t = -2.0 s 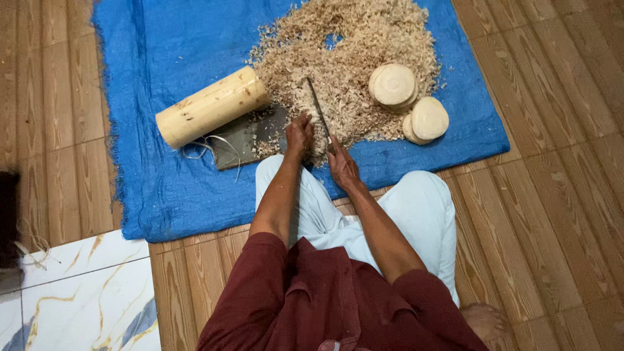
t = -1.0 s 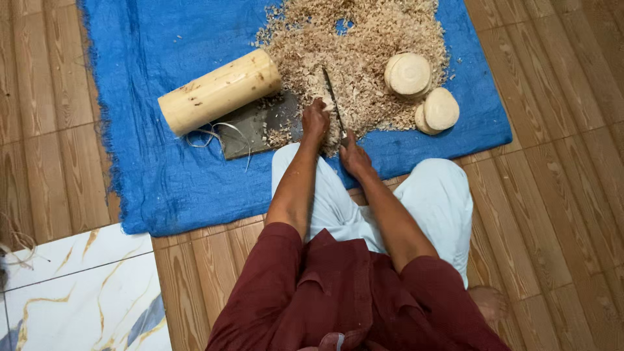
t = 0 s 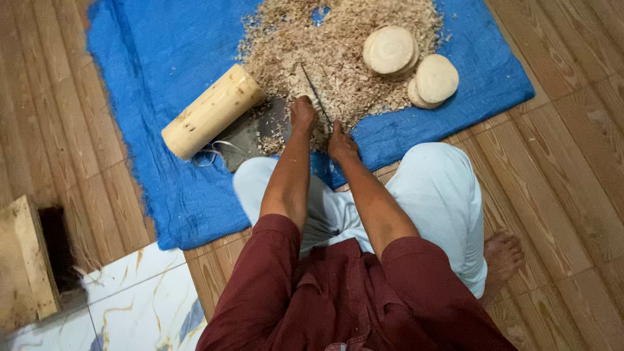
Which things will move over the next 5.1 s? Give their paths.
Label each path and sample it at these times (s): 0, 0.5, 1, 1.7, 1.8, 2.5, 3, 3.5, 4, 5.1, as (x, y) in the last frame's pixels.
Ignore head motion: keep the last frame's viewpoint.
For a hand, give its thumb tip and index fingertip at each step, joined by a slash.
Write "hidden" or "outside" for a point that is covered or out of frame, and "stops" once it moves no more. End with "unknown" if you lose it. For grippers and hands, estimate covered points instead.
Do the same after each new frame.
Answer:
long dark-bladed knife: (320, 101) (322, 96) (326, 86) (316, 76) (319, 94) (330, 90) (313, 81) (308, 73) (307, 86) (308, 94)
left hand: (308, 107)/(311, 106) (312, 104)/(309, 98) (314, 106)/(311, 95) (313, 106)/(311, 102) (311, 104)/(308, 96) (305, 110)/(303, 100) (304, 108)/(303, 102) (305, 106)/(303, 100) (304, 106)/(300, 104) (303, 104)/(295, 92)
right hand: (336, 143)/(339, 120) (330, 137)/(340, 117) (339, 129)/(347, 108) (329, 128)/(336, 112) (330, 134)/(337, 121) (339, 126)/(351, 114) (326, 127)/(335, 118) (323, 123)/(331, 114) (322, 126)/(330, 119) (323, 127)/(331, 119)

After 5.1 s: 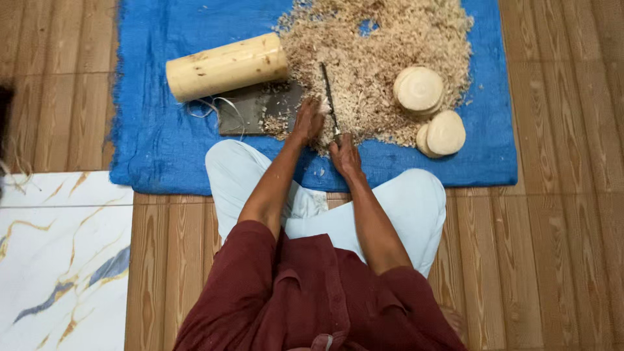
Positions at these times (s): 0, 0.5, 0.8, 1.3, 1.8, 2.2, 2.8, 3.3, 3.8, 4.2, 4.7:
long dark-bladed knife: (331, 105) (352, 103) (345, 83) (333, 98) (335, 108) (335, 109) (322, 112) (328, 107) (337, 105) (330, 84) (335, 84)
left hand: (322, 113)/(319, 98) (320, 111)/(317, 106) (321, 113)/(320, 110) (322, 114)/(319, 111) (325, 118)/(317, 104) (316, 118)/(315, 113) (318, 116)/(316, 113) (318, 118)/(316, 112) (316, 120)/(317, 110) (316, 125)/(317, 111) (316, 128)/(318, 110)
right hand: (333, 142)/(343, 137) (346, 139)/(367, 128) (337, 136)/(348, 127) (332, 141)/(342, 134) (334, 143)/(347, 132) (335, 148)/(347, 140) (326, 150)/(337, 144) (329, 145)/(341, 139) (335, 141)/(349, 133) (332, 134)/(342, 127) (334, 135)/(345, 129)

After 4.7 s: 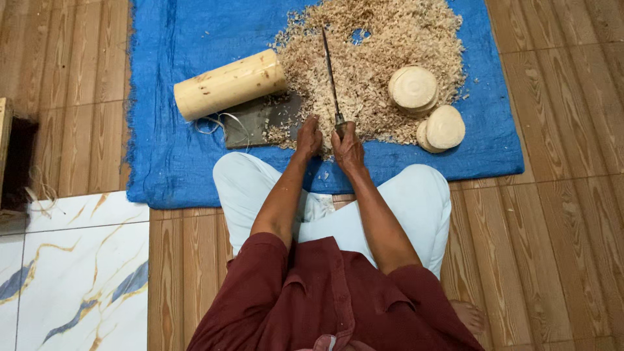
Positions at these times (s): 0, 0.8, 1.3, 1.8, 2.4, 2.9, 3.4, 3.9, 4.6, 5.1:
long dark-bladed knife: (332, 86) (339, 110) (355, 98) (363, 109) (377, 113) (353, 109) (341, 111) (353, 110) (369, 106) (350, 111)
left hand: (318, 130)/(318, 113) (326, 131)/(318, 116) (322, 128)/(319, 113) (325, 120)/(325, 117) (352, 122)/(350, 99) (333, 114)/(330, 99) (328, 121)/(329, 112) (331, 124)/(331, 110) (324, 129)/(324, 119) (322, 127)/(325, 119)
right hand: (335, 135)/(346, 128) (339, 144)/(353, 136) (350, 137)/(366, 128) (356, 143)/(369, 137) (370, 140)/(383, 136) (351, 146)/(364, 138) (343, 145)/(354, 138) (352, 145)/(365, 140) (359, 139)/(369, 132) (347, 143)/(363, 137)

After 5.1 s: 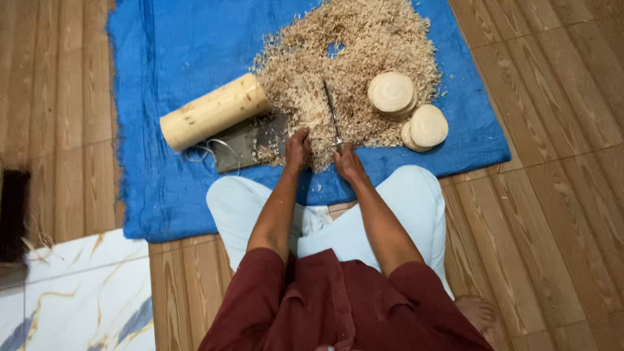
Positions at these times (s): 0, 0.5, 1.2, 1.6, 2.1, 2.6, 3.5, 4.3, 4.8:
long dark-bladed knife: (332, 118) (318, 123) (316, 117) (339, 107) (325, 112) (313, 128) (339, 104) (314, 120) (324, 117)
right hand: (334, 150)/(349, 142) (323, 157)/(334, 151) (323, 152)/(333, 145) (340, 142)/(353, 135) (329, 147)/(341, 143) (319, 158)/(329, 151) (335, 143)/(346, 138) (321, 156)/(332, 149) (329, 152)/(339, 146)

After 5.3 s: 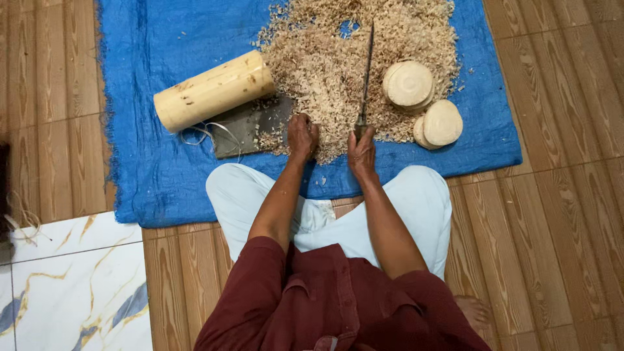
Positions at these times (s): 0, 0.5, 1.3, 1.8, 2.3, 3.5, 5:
long dark-bladed knife: (366, 86) (345, 107) (359, 126) (359, 126) (359, 126) (346, 120) (326, 133)
round pale slices: (409, 84) (409, 84) (411, 94) (408, 94) (396, 103) (300, 134) (305, 130)
left hand: (313, 125)/(308, 121) (310, 120)/(306, 111) (382, 107)/(386, 91) (393, 96)/(385, 89) (382, 105)/(380, 94) (296, 144)/(278, 127) (309, 147)/(306, 125)
right hand: (353, 134)/(364, 128) (342, 149)/(356, 141) (419, 116)/(428, 109) (419, 111)/(433, 102) (407, 113)/(413, 110) (328, 144)/(331, 130) (325, 170)/(338, 155)

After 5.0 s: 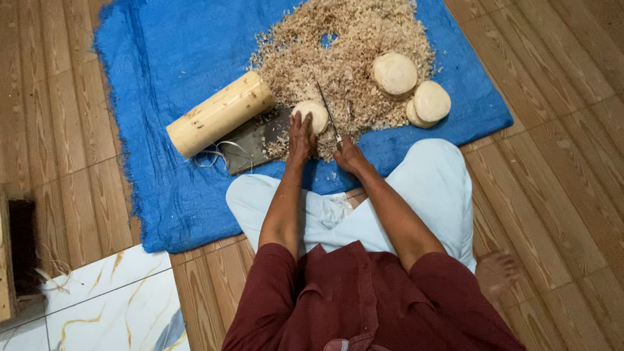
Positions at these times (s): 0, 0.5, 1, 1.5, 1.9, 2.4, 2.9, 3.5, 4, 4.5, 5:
long dark-bladed knife: (330, 117) (329, 106) (334, 119) (316, 93) (315, 97) (331, 125) (313, 98) (323, 120) (313, 105) (310, 105) (319, 123)
round pale slices: (310, 118) (308, 113) (304, 111) (307, 109) (305, 112) (301, 110) (303, 108) (300, 112) (301, 113) (300, 118) (295, 115)
left hand: (316, 133)/(310, 112) (312, 123)/(309, 103) (312, 120)/(309, 100) (312, 118)/(309, 97) (310, 119)/(307, 100) (310, 119)/(305, 98) (311, 118)/(304, 99) (308, 121)/(303, 101) (310, 123)/(302, 103) (304, 127)/(299, 107) (303, 126)/(297, 105)
right hand: (335, 152)/(344, 137) (340, 141)/(348, 128) (349, 153)/(355, 144) (325, 130)/(334, 120) (325, 129)/(333, 123) (345, 160)/(352, 150) (324, 136)/(330, 122) (335, 152)/(343, 143) (324, 141)/(331, 130) (319, 139)/(327, 129) (329, 155)/(336, 146)

